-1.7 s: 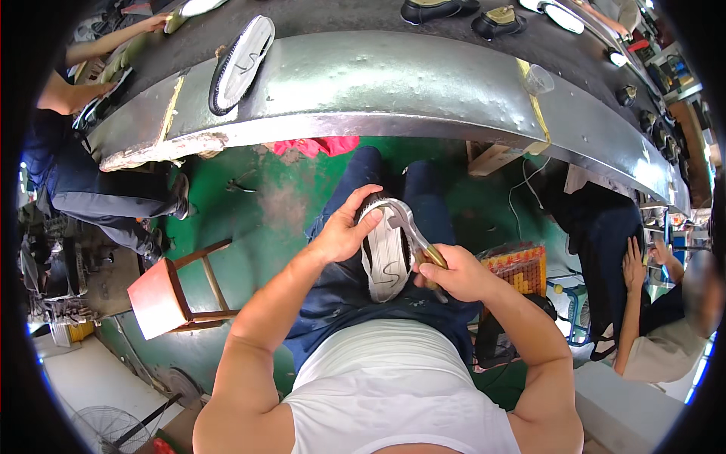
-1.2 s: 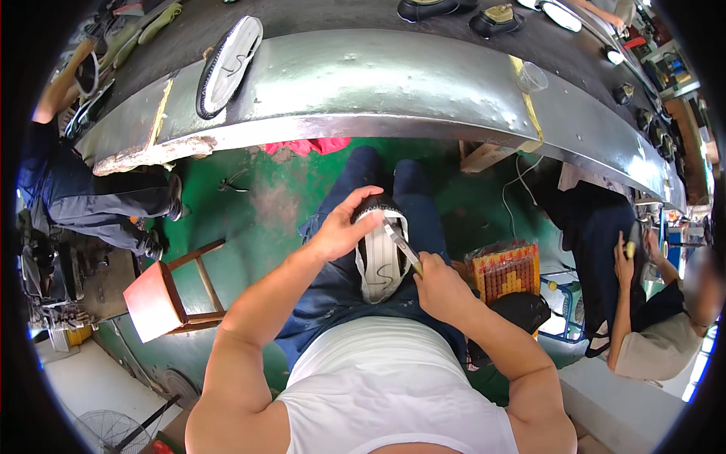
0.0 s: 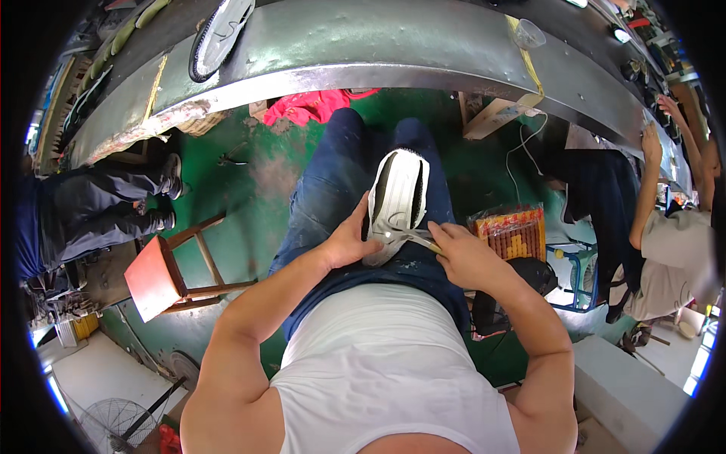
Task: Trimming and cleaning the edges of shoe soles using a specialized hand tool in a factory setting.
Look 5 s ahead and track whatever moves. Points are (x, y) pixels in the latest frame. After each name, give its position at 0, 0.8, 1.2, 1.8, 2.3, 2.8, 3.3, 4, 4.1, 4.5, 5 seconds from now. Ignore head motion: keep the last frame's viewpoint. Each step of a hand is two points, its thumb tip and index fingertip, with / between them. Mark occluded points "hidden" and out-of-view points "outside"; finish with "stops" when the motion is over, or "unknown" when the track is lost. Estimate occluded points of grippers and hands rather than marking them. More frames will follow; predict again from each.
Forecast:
metal lasting pliers: (413, 236) (417, 206) (436, 198) (412, 186) (445, 199) (434, 211) (414, 221) (409, 205) (411, 204) (424, 209) (396, 195)
black shoe with white insole: (397, 207) (403, 201) (402, 197) (396, 204) (393, 186) (382, 204) (394, 206) stops
left hand: (379, 245)/(375, 192) (379, 211)/(374, 185) (387, 213)/(393, 181) (379, 220)/(361, 193) (359, 228)/(352, 168) (388, 192)/(383, 177) (373, 212)/(373, 207) (377, 199)/(371, 177) (378, 200)/(369, 175) (379, 200)/(386, 174) (381, 202)/(357, 173)
right hand: (438, 254)/(433, 226) (447, 225)/(441, 195) (448, 220)/(449, 209) (422, 204)/(433, 205) (451, 218)/(443, 225) (441, 240)/(439, 232) (427, 246)/(423, 247) (426, 217)/(428, 205) (414, 237)/(415, 234) (425, 225)/(418, 233) (404, 210)/(416, 213)

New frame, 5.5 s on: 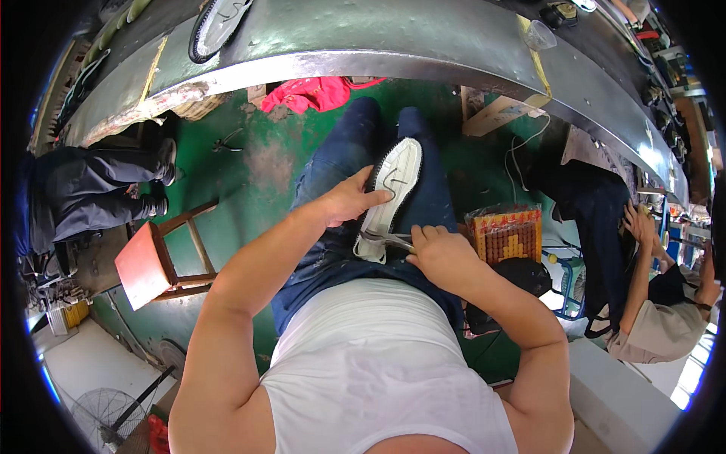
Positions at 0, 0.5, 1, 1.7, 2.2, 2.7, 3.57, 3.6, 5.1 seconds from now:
metal lasting pliers: (394, 239) (422, 235) (437, 216) (423, 208) (423, 206) (418, 202) (386, 179) (386, 179) (419, 162)
black shoe with white insole: (388, 197) (393, 198) (382, 181) outside outside outside outside outside hidden
black shoe with white insole: (220, 23) (220, 23) (220, 23) (220, 23) (209, 45) (365, 198) (358, 197) (358, 197) (383, 199)
left hand: (392, 195)/(385, 176) (381, 232)/(362, 192) (349, 209)/(352, 176) outside outside (369, 167)/(364, 130) (347, 157)/(347, 134) (346, 159)/(348, 135) (356, 208)/(374, 188)
right hand: (410, 257)/(423, 239) (435, 250)/(442, 262) (440, 232)/(434, 240) (433, 217)/(426, 231) (431, 215)/(421, 227) (421, 237)/(418, 226) (392, 194)/(398, 188) (393, 195)/(399, 188) (412, 206)/(422, 181)

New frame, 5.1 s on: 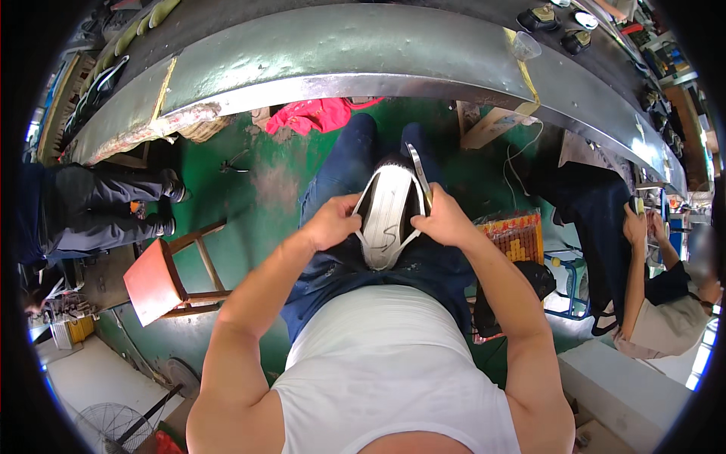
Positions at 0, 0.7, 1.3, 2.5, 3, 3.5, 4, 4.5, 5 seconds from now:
metal lasting pliers: (420, 176) (411, 231) (414, 207) (452, 214) (440, 215) (418, 215) (413, 208) (417, 225) (416, 190)
black shoe with white insole: (387, 213) (406, 215) (401, 208) (394, 185) (389, 211) (396, 210) (394, 213) (392, 213) (398, 218)
left hand: (362, 221)/(378, 203) (384, 233)/(383, 203) (373, 201)/(373, 191) (362, 218)/(353, 171) (390, 211)/(385, 193) (382, 202)/(376, 209) (375, 192)/(380, 188) (392, 192)/(389, 184) (406, 198)/(388, 186)
right hand: (415, 218)/(423, 194) (440, 243)/(440, 227) (428, 223)/(433, 209) (446, 234)/(440, 229) (438, 240)/(436, 233) (427, 240)/(425, 228) (430, 227)/(439, 224) (420, 238)/(410, 245) (428, 204)/(436, 210)

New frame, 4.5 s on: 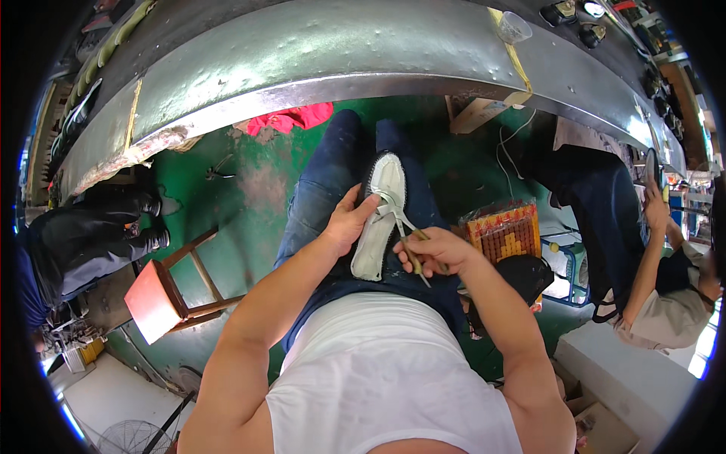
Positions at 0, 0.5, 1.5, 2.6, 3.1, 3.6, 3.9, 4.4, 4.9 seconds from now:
metal lasting pliers: (405, 229) (401, 193) (410, 254) (419, 191) (451, 150) (468, 42) (465, 56) (475, 80) (473, 70)
black shoe with white insole: (379, 216) (386, 219) (388, 218) (383, 212) (321, 103) outside outside outside outside
left hand: (376, 195)/(374, 184) (393, 200)/(374, 186) (383, 234)/(365, 188) (378, 236)/(352, 191) (285, 108)/(344, 105) outside outside outside outside
right hand: (408, 243)/(398, 249) (414, 208)/(424, 212) (425, 278)/(429, 268) (427, 206)/(430, 220) (457, 172)/(456, 179) (471, 64)/(486, 46) (472, 70)/(487, 51) (478, 92)/(495, 71) (478, 82)/(495, 62)

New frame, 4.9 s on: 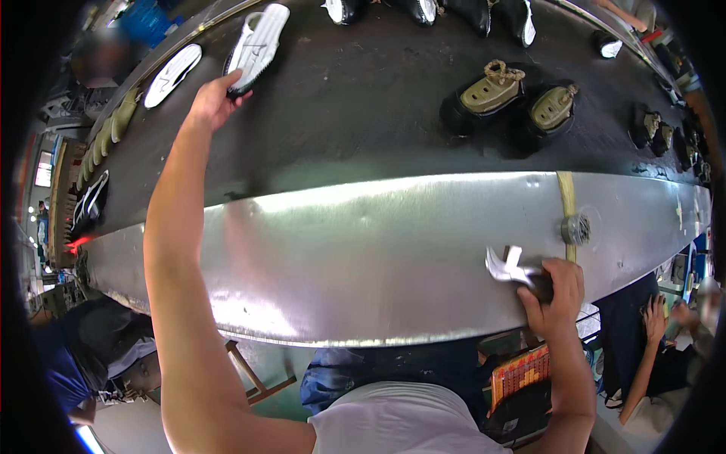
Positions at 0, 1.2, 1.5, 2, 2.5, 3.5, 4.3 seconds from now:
metal lasting pliers: (520, 272) (435, 355) (419, 351) (428, 342) (440, 347) (431, 363) (436, 384)
black shoe with striped white insole: (255, 49) (406, 401) (402, 395) (403, 386) (402, 388) (404, 385) (408, 393)
left hand: (238, 70)/(245, 73) (416, 391)/(396, 344) (408, 378)/(395, 337) (414, 365)/(406, 329) (407, 364)/(399, 328) (399, 353)/(399, 328) (407, 363)/(401, 339)
right hand: (521, 289)/(546, 264) (415, 395)/(428, 351) (404, 389)/(425, 350) (410, 379)/(426, 342) (426, 376)/(425, 354) (430, 380)/(435, 373) (440, 404)/(444, 390)

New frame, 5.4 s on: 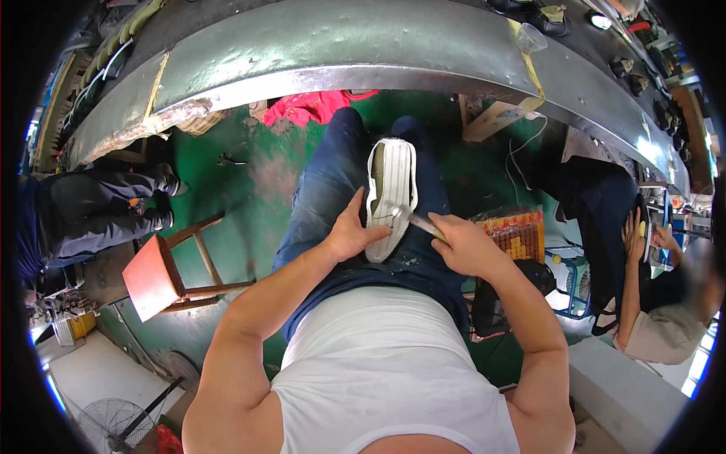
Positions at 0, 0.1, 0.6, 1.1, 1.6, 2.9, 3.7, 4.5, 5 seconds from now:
metal lasting pliers: (422, 224) (410, 223) (396, 228) (402, 191) (422, 164) (451, 198) (411, 136) (414, 214) (399, 206)
left hand: (388, 232)/(361, 183) (391, 236)/(361, 190) (350, 191)/(360, 186) (376, 203)/(364, 179) (382, 200)/(387, 172) (387, 226)/(361, 188) (381, 215)/(362, 191) (383, 215)/(361, 189) (351, 186)/(361, 188)
right hand: (435, 241)/(432, 215) (435, 240)/(430, 212) (408, 248)/(413, 241) (431, 206)/(431, 189) (423, 181)/(435, 185) (430, 217)/(434, 218) (398, 122)/(396, 142) (432, 218)/(433, 213) (410, 219)/(416, 211)

